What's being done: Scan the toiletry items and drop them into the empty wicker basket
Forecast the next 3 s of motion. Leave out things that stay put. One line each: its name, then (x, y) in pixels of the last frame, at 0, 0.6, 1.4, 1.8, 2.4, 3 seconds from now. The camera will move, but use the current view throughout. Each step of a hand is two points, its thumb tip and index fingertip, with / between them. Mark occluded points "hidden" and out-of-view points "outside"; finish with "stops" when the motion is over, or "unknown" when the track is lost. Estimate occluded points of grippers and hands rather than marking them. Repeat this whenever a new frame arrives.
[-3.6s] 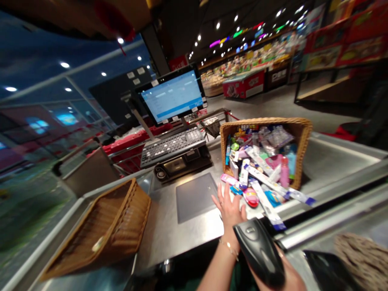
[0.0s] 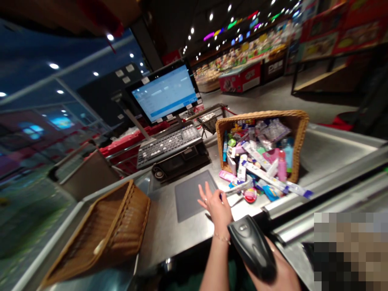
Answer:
black handheld barcode scanner: (252, 246) (237, 244) (225, 245) (223, 248) (216, 254) (208, 251)
long white and blue toothbrush pack: (237, 189) (212, 187) (199, 200) (199, 205) (199, 207) (186, 201)
left hand: (221, 195)/(225, 196) (202, 194)/(206, 196) (182, 202)/(187, 203) (194, 214)/(192, 205) (191, 218)/(191, 211) (181, 208)/(183, 202)
right hand: (247, 250)/(250, 230) (234, 248)/(235, 229) (221, 251)/(222, 229) (220, 256)/(219, 234) (217, 259)/(215, 238) (208, 259)/(204, 236)

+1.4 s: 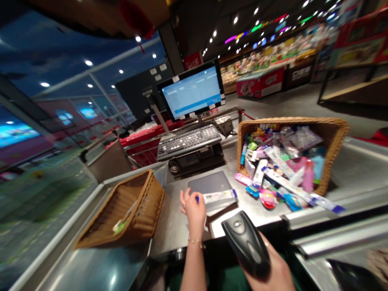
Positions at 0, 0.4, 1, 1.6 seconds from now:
black handheld barcode scanner: (246, 242) (241, 246) (233, 250) (225, 245)
long white and blue toothbrush pack: (216, 196) (213, 203) (213, 204) (202, 196)
left hand: (198, 197)/(203, 199) (207, 211)/(205, 202) (203, 214)/(204, 207) (196, 202)/(198, 197)
right hand: (241, 247)/(241, 227) (238, 252)/(237, 232) (233, 256)/(231, 236) (226, 253)/(222, 231)

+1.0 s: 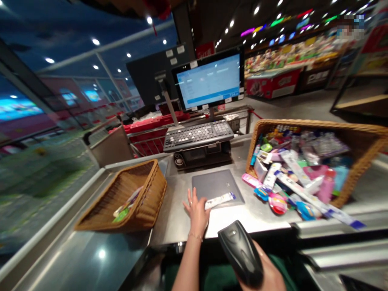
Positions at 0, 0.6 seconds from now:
black handheld barcode scanner: (241, 252) (234, 247)
long white and blue toothbrush pack: (218, 201) (209, 192)
left hand: (207, 209)/(208, 203) (202, 197)/(204, 192)
right hand: (241, 258)/(240, 237) (235, 255)/(231, 232)

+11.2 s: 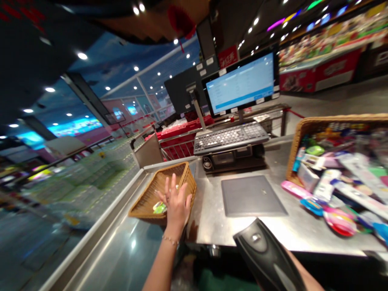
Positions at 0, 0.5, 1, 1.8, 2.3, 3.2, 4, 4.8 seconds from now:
black handheld barcode scanner: hidden hidden hidden (287, 269) (297, 270) (320, 274) (343, 277) (378, 287)
left hand: (189, 194)/(188, 186) (195, 194)/(194, 186) (203, 195)/(203, 186) (214, 194)/(213, 186) (227, 194)/(226, 185) (251, 197)/(252, 188) (283, 204)/(284, 192) (314, 213)/(316, 198)

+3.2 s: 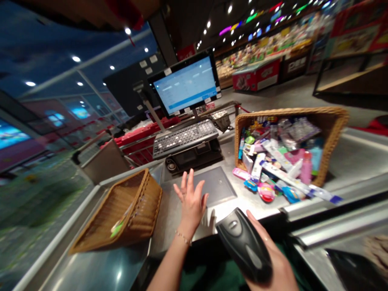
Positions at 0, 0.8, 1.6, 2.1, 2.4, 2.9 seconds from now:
black handheld barcode scanner: (244, 244) (259, 239) (278, 236) (285, 238) (288, 237) (284, 239)
left hand: (204, 192)/(204, 183) (228, 191)/(229, 181) (249, 192)/(250, 180) (259, 194)/(262, 184) (262, 196)/(265, 187) (265, 194)/(266, 186)
right hand: (246, 247)/(242, 219) (259, 244)/(258, 215) (269, 240)/(274, 214) (277, 239)/(278, 217) (279, 240)/(282, 217) (277, 242)/(280, 220)

